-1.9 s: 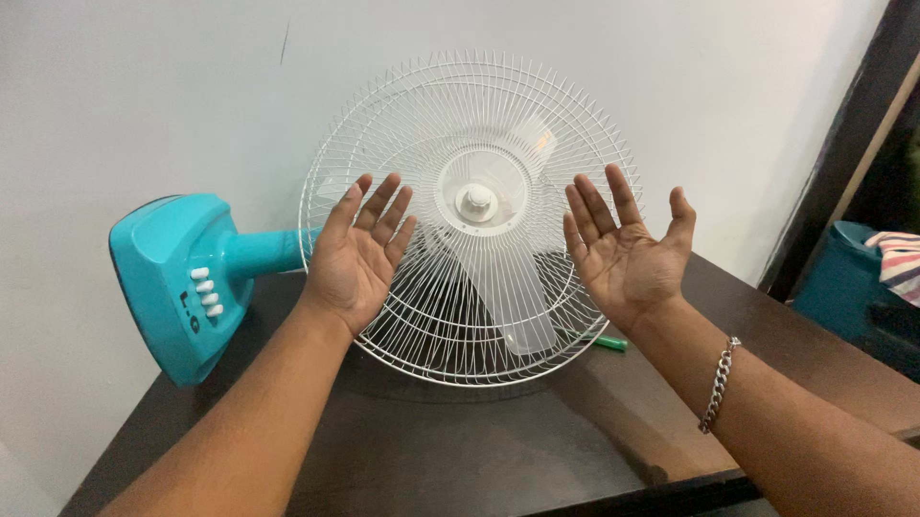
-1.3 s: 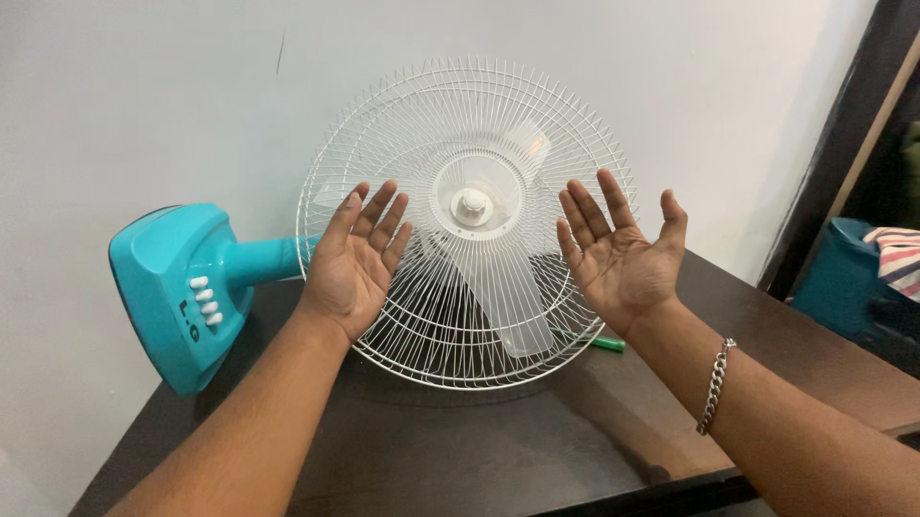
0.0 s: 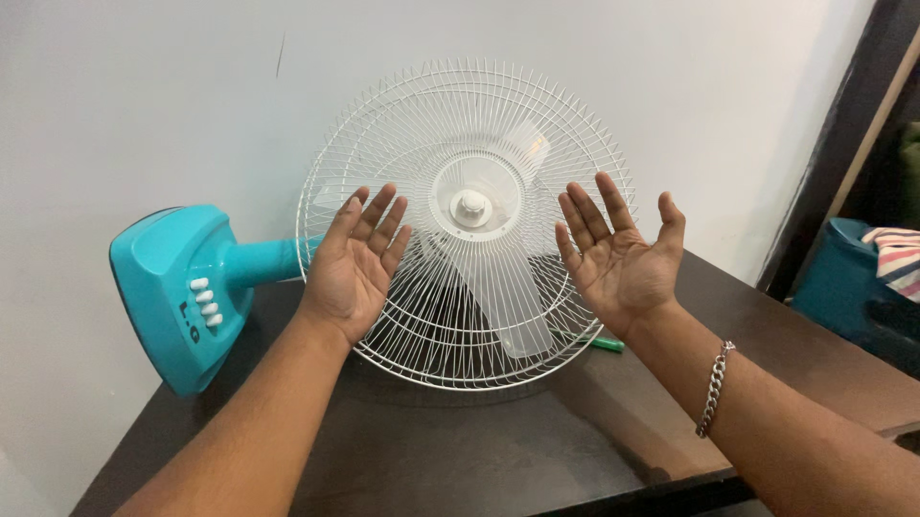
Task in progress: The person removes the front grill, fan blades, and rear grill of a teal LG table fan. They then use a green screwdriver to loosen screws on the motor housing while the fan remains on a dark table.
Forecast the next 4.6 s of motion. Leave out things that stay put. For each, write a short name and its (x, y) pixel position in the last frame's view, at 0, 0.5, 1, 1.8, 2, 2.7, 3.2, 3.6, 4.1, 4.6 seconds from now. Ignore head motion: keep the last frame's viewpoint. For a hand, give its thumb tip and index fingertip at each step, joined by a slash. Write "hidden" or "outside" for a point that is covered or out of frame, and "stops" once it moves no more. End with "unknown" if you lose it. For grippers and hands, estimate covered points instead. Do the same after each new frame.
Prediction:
white wire front grill: (469, 221) (469, 221) (469, 221) (468, 221) (460, 220) (474, 210) (659, 78) (846, 97) (783, 266) (713, 284)
left hand: (357, 201)/(366, 192) (351, 198)/(362, 190) (297, 204)/(271, 201) (352, 252)/(302, 246) (343, 249)/(291, 237) (330, 213)/(289, 204) (437, 161)/(390, 106) (386, 220)/(342, 173) (301, 266)/(278, 248) (280, 257)/(274, 245)
right hand: (667, 193)/(598, 178) (663, 192)/(596, 181) (677, 178)/(663, 182) (618, 243)/(610, 242) (609, 243)/(608, 248) (634, 228)/(627, 237) (879, 135)/(826, 129) (907, 160)/outside (781, 325)/(786, 295) (717, 369)/(707, 332)

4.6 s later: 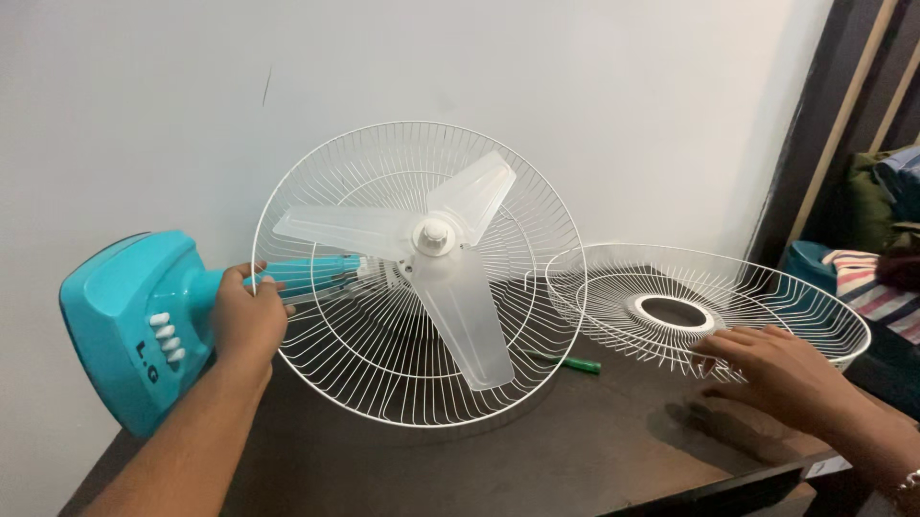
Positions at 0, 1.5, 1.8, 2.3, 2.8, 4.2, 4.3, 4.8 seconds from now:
translucent three-blade fan propeller: (438, 253) (452, 256) (455, 254) (439, 266) (444, 267) (455, 262) (455, 261) (466, 250)
white blade cap knob: (434, 236) (442, 235) (442, 237) (440, 251) (440, 251) (456, 238) (456, 236) (465, 237)
left hand: (270, 282)/(264, 268) (456, 251)/(420, 241) (456, 263)/(414, 247) (444, 308)/(380, 278) (436, 279)/(416, 232) (475, 248)/(411, 256) (475, 245)/(413, 252) (481, 256)/(419, 245)
right hand: (704, 396)/(693, 359) (517, 326)/(502, 299) (554, 298)/(525, 271) (519, 313)/(541, 331) (520, 313)/(540, 287) (508, 268)/(522, 251) (514, 271)/(520, 252) (521, 232)/(508, 206)

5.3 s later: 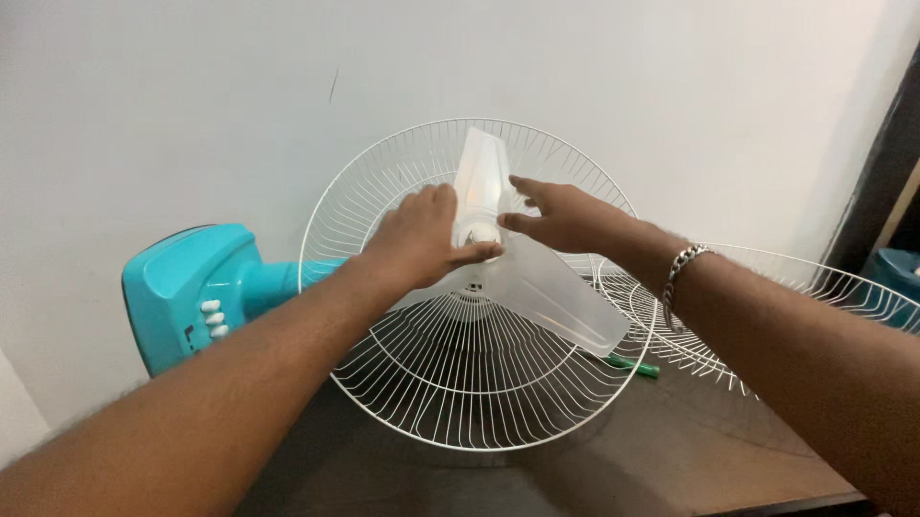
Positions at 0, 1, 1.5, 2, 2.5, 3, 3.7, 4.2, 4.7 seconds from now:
translucent three-blade fan propeller: (484, 254) (466, 266) (464, 267) (468, 258) (474, 256) (464, 259) stops
white blade cap knob: (479, 238) (479, 252) (474, 253) (470, 243) (472, 242) (473, 243) (471, 248) (471, 251) (516, 239)
left hand: (500, 256)/(444, 211) (472, 289)/(428, 268) (474, 291)/(434, 284) (458, 279)/(429, 292) (426, 261)/(398, 203) (458, 310)/(421, 277) (442, 279)/(404, 230) (442, 302)/(410, 265) (454, 279)/(425, 259)
right hand: (503, 220)/(513, 179) (490, 270)/(472, 253) (464, 268)/(480, 244) (465, 277)/(467, 225) (488, 270)/(500, 249) (475, 267)/(497, 212) (462, 270)/(490, 212) (470, 272)/(475, 222) (508, 255)/(520, 220)

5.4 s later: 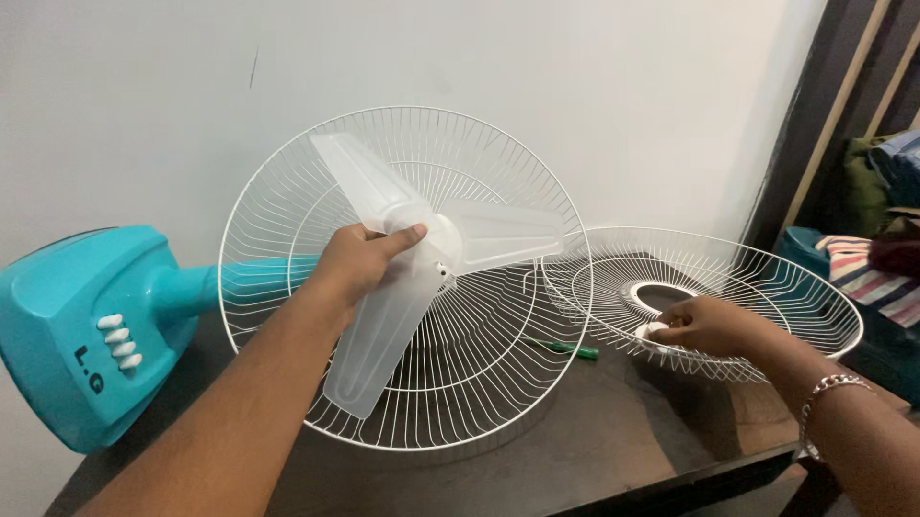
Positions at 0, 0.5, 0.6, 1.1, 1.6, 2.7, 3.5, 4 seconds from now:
translucent three-blade fan propeller: (428, 241) (428, 241) (430, 241) (419, 236) (471, 173) (683, 294) (668, 285) (668, 285)
left hand: (424, 231)/(404, 247) (420, 233)/(412, 243) (420, 235)/(412, 243) (407, 218)/(422, 221) (342, 195)/(334, 188) (246, 282)/(247, 268) (376, 269)/(369, 239) (425, 286)/(435, 242)
right hand: (648, 339)/(659, 335) (613, 271)/(629, 275) (592, 266)/(609, 268) (455, 326)/(459, 313) (530, 261)/(510, 270) (698, 309)/(713, 313) (542, 271)/(546, 245) (442, 258)/(440, 251)

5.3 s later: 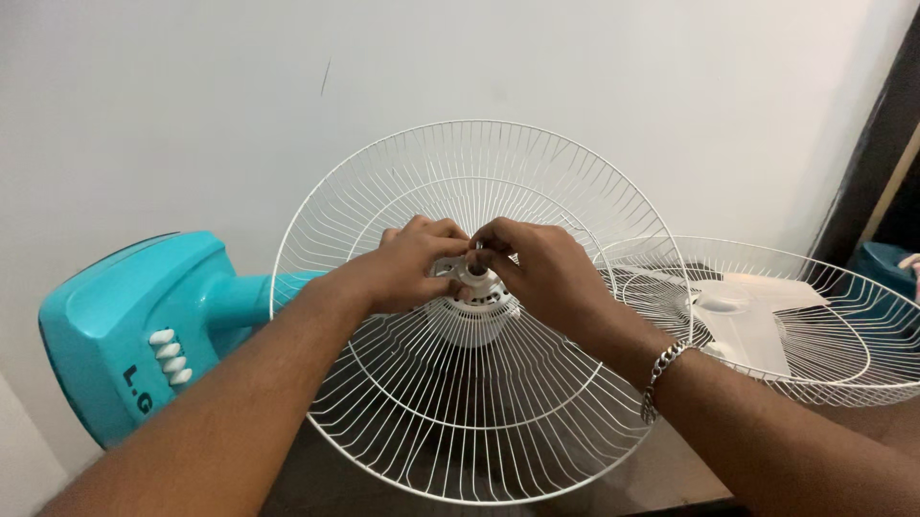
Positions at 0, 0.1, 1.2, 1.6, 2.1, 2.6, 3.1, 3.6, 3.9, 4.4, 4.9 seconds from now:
left hand: (469, 296)/(475, 263) (469, 296)/(477, 264) (495, 289)/(467, 248) (488, 300)/(473, 264) (507, 291)/(455, 266) (459, 289)/(474, 252) (467, 296)/(466, 252) (509, 302)/(464, 250) (466, 283)/(484, 234) (512, 291)/(464, 249) (490, 312)/(467, 253)

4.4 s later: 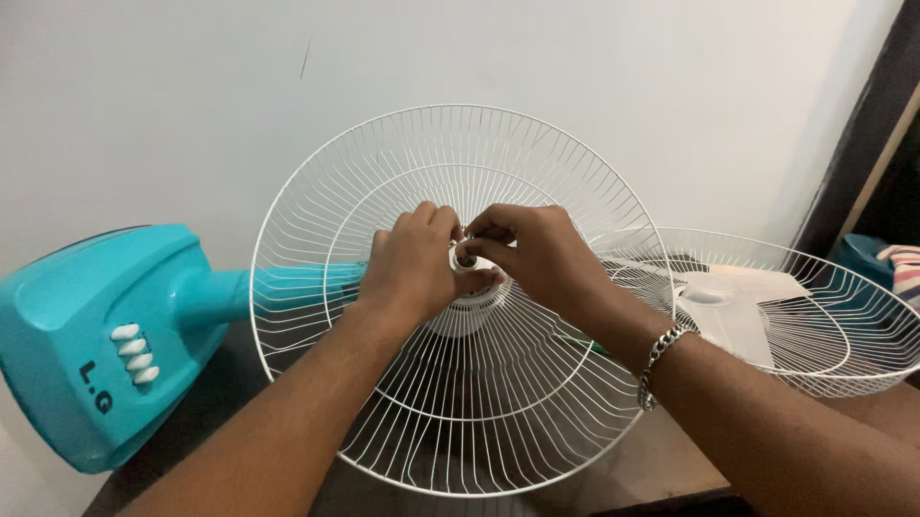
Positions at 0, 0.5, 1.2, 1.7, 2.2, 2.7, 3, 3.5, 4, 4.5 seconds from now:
left hand: (504, 287)/(455, 243) (482, 307)/(459, 247) (472, 300)/(460, 238) (495, 292)/(461, 210) (490, 291)/(445, 248) (476, 303)/(465, 245) (495, 299)/(448, 254) (477, 295)/(478, 226) (474, 311)/(437, 267) (438, 225)/(409, 204)

